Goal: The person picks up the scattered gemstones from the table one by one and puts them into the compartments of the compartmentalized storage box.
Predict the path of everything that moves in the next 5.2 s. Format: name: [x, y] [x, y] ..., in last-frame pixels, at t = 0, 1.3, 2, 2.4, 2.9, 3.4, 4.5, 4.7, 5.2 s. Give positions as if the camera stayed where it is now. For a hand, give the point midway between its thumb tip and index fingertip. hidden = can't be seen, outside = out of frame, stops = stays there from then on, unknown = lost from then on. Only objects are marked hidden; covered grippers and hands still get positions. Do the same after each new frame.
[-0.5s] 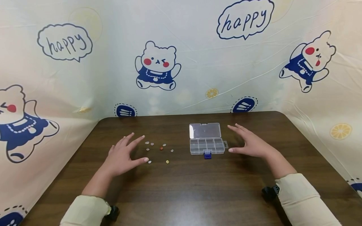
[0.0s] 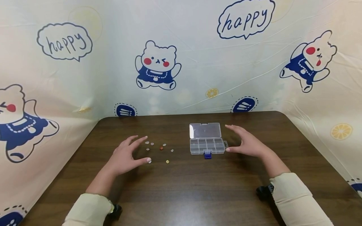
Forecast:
small pale translucent gemstone: [148, 149] [148, 149] [148, 149] [148, 149] [148, 149] [148, 149] [153, 148] [155, 147] [159, 144]
left hand: [143, 147] [143, 149] [142, 151] [142, 150] [141, 150] [142, 151] [148, 149] [150, 148] [154, 144]
right hand: [221, 138] [215, 142] stops

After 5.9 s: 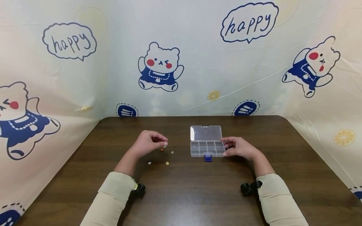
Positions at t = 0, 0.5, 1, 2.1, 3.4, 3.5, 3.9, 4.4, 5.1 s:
small pale translucent gemstone: [166, 144] [174, 143] [180, 143] [191, 143] [194, 143] [194, 143] hidden hidden hidden
left hand: [161, 143] [169, 144] [175, 144] [186, 143] [190, 144] [190, 144] [189, 144] [185, 143] [180, 143]

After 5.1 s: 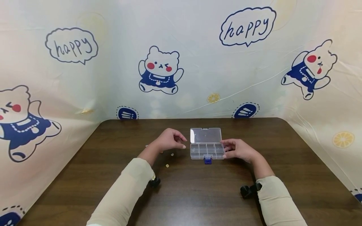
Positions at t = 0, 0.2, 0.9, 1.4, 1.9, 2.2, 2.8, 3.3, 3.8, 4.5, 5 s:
small yellow gemstone: [167, 166] [167, 166] [167, 166] [167, 166] [167, 166] [167, 166] [167, 166] [168, 165] [170, 162] [177, 156] [183, 152]
left hand: [180, 145] [178, 145] [171, 148] [167, 153] [163, 159] [163, 164] [162, 168] [162, 168] [165, 164] [173, 158] [178, 154]

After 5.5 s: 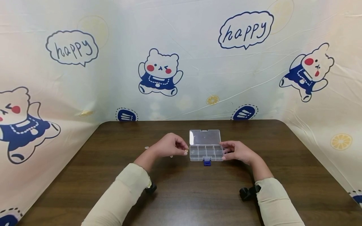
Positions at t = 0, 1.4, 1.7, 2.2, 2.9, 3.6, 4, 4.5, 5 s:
small yellow gemstone: [186, 151] [199, 144] [200, 142] [202, 147] [200, 152] stops
left hand: [182, 153] [194, 146] [196, 144] [197, 148] [195, 147] [190, 147] [186, 147] [183, 147] [179, 147]

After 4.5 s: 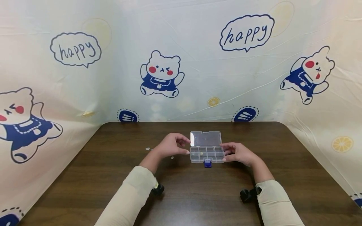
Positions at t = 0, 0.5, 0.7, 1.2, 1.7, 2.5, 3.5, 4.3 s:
left hand: [184, 148] [180, 148] [177, 148] [170, 150] [163, 151] [151, 159] [145, 170] [146, 167]

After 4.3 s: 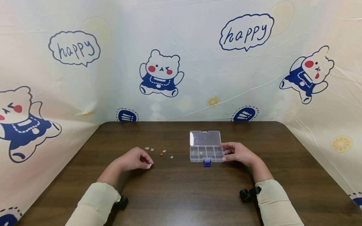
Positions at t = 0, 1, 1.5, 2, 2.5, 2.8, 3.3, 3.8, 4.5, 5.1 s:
small bluish-white gemstone: [150, 165] [158, 159] [163, 157] [169, 155] [174, 153] [177, 153] [183, 152] [189, 152] [195, 156] hidden
left hand: [145, 167] [153, 160] [158, 159] [165, 156] [170, 155] [173, 155] [179, 153] [185, 153] [190, 156] [187, 155]

